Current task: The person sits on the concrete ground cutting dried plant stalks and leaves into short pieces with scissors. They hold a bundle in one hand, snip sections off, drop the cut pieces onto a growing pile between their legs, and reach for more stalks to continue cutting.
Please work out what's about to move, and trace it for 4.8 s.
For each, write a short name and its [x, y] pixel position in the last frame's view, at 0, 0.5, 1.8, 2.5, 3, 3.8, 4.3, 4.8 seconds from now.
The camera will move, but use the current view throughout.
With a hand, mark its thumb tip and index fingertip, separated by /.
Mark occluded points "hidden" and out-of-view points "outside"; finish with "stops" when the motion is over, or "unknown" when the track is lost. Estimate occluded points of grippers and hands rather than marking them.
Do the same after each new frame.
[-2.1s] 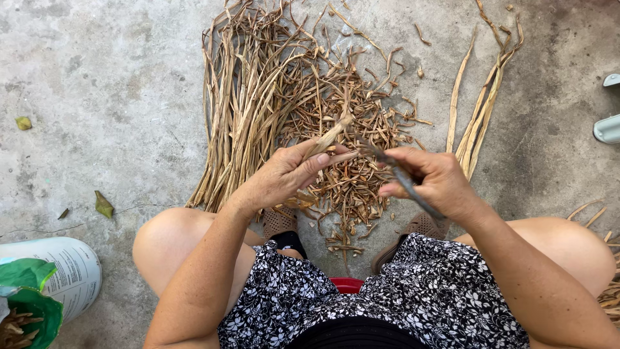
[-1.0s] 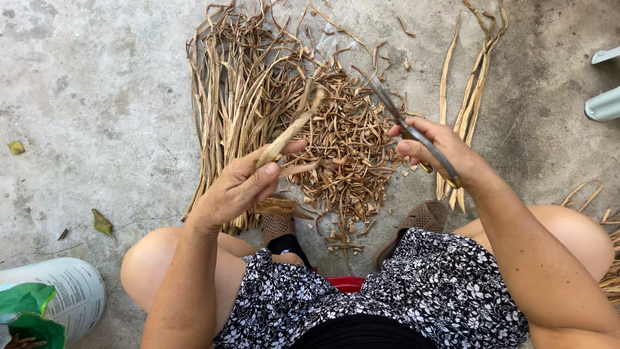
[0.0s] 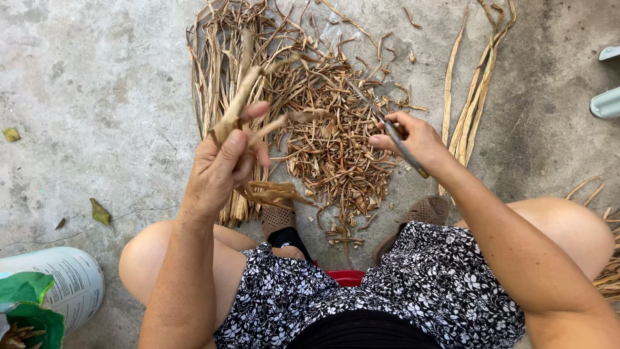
metal scissors: [389, 128] [361, 154] [422, 93] [602, 133] outside outside [617, 209] [566, 159]
bundle of dried stalks: [232, 121] [231, 121] [391, 100] [368, 110] [460, 90] [430, 138] hidden hidden
left hand: [239, 130]/[261, 109] [232, 124]/[254, 98] [384, 104]/[375, 57] [379, 125]/[378, 134] [490, 39]/[481, 54] [432, 179]/[424, 155] [341, 156]/[338, 149] [241, 176]/[221, 167]
right hand: [370, 140]/[384, 135] [376, 158]/[340, 164] [379, 112]/[393, 79] [596, 85]/[604, 87] outside outside outside/[616, 162] unknown

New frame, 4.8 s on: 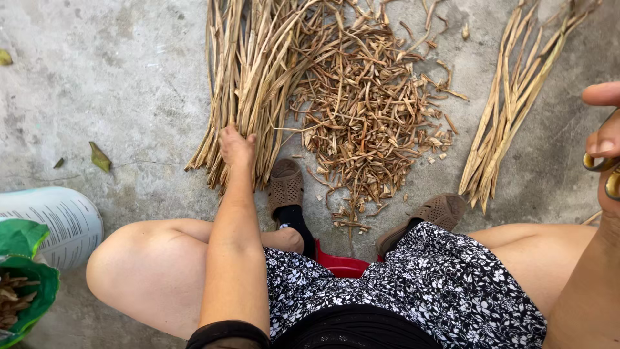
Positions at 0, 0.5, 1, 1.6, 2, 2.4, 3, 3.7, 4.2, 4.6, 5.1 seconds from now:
metal scissors: outside [600, 125] [594, 21] [430, 45] [410, 119] [597, 7] [619, 23] [506, 55] [456, 69] [459, 71] [533, 50]
bundle of dried stalks: hidden [237, 114] [161, 17] [303, 32] [408, 64] [496, 61] [452, 67] [400, 41] [398, 49] [405, 52] [398, 53]
left hand: [254, 132]/[233, 120] [253, 116]/[240, 116] outside outside [425, 5]/[437, 40] [471, 113]/outside [449, 92]/[463, 83] [418, 52]/[417, 41] [417, 57]/[415, 41] [425, 64]/[421, 53] [417, 65]/[423, 49]

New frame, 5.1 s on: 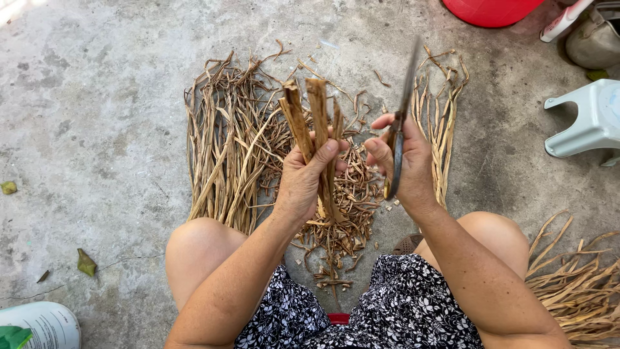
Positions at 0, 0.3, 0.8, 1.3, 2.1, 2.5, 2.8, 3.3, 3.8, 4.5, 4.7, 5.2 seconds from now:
metal scissors: [399, 124] [394, 141] [390, 126] [380, 126] [353, 150] [351, 149] [348, 149] [349, 150] [390, 131] [392, 127] [391, 125] [370, 142]
bundle of dried stalks: [318, 141] [333, 148] [336, 153] [321, 150] [306, 155] [309, 157] [306, 155] [304, 154] [321, 158] [330, 169] [322, 163] [311, 152]
left hand: [332, 146]/[335, 135] [345, 154]/[354, 139] [343, 151]/[333, 121] [332, 144]/[333, 143] [316, 138]/[316, 130] [323, 141]/[325, 131] [323, 142]/[324, 135] [325, 141]/[326, 135] [336, 148]/[344, 140] [332, 142]/[338, 153] [325, 140]/[327, 138] [323, 140]/[326, 136]
right hand: [368, 142]/[375, 131] [355, 154]/[374, 133] [356, 148]/[372, 129] [349, 155]/[364, 117] [334, 184]/[346, 136] [329, 187]/[347, 133] [326, 187]/[349, 131] [330, 174]/[342, 145] [355, 148]/[372, 125] [356, 156]/[373, 124] [356, 155]/[373, 124] [343, 167]/[362, 113]

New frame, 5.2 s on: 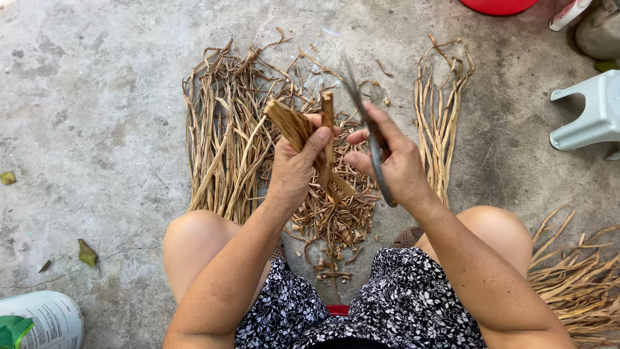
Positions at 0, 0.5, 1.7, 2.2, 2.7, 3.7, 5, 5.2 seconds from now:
metal scissors: [372, 134] [349, 141] [382, 127] [412, 109] [390, 122] [351, 147] [371, 152] [388, 138]
bundle of dried stalks: [312, 143] [310, 142] [347, 155] [322, 154] [334, 159] [318, 145] [322, 170] [326, 172]
left hand: [324, 132]/[328, 128] [323, 133]/[325, 126] [369, 164]/[363, 135] [298, 112]/[307, 116] [352, 153]/[350, 140] [330, 133]/[329, 128] [354, 174]/[343, 165] [353, 175]/[345, 168]
right hand: [345, 159]/[364, 105] [328, 175]/[344, 125] [350, 149]/[365, 119] [375, 145]/[381, 113] [357, 147]/[373, 116] [328, 174]/[344, 138] [372, 182]/[372, 135] [376, 179]/[375, 135]

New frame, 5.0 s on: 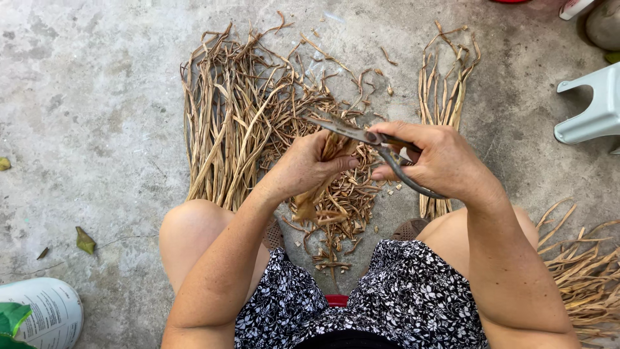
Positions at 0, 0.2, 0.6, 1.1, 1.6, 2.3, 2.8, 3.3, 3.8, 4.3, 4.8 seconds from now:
metal scissors: [376, 142] [393, 127] [359, 156] [406, 122] [397, 150] [353, 243] [387, 174] [389, 168] [379, 170] [383, 171] [380, 162]
bundle of dried stalks: [325, 160] [329, 162] [315, 125] [385, 99] [326, 163] [272, 173] [289, 147] [305, 156] [312, 165] [314, 165] [304, 167]
left hand: [357, 164]/[345, 155] [356, 166]/[347, 158] [329, 110]/[334, 113] [303, 97]/[309, 88] [276, 83]/[287, 75] [268, 114]/[282, 107] [308, 144]/[318, 127] [307, 169]/[325, 159] [317, 178]/[333, 168] [319, 179]/[333, 167] [300, 175]/[320, 171]
right hand: [376, 173]/[377, 124] [380, 169]/[380, 124] [331, 170]/[344, 123] [365, 115]/[385, 88] [364, 201]/[362, 173] [373, 255]/[355, 238] [383, 200]/[381, 157] [383, 192]/[379, 151] [375, 195]/[373, 157] [372, 199]/[371, 152] [374, 187]/[369, 163]

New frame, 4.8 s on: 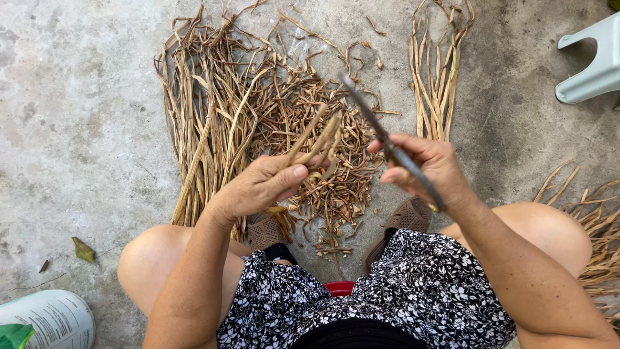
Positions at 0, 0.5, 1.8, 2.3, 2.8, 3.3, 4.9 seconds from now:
metal scissors: [389, 145] [377, 176] [339, 154] [556, 89] outside outside hidden
bundle of dried stalks: [305, 160] [248, 155] [280, 96] [397, 139] [352, 85] [378, 114] hidden
left hand: [302, 170]/[323, 162] [245, 161]/[274, 148] [293, 78]/[317, 86] [389, 184]/[400, 156] [362, 47]/[372, 49] [395, 130]/[388, 127] [230, 172]/[206, 171]
right hand: [385, 175]/[376, 147] [393, 192]/[357, 180] [307, 179]/[317, 136] [522, 45]/[523, 53] outside outside unknown

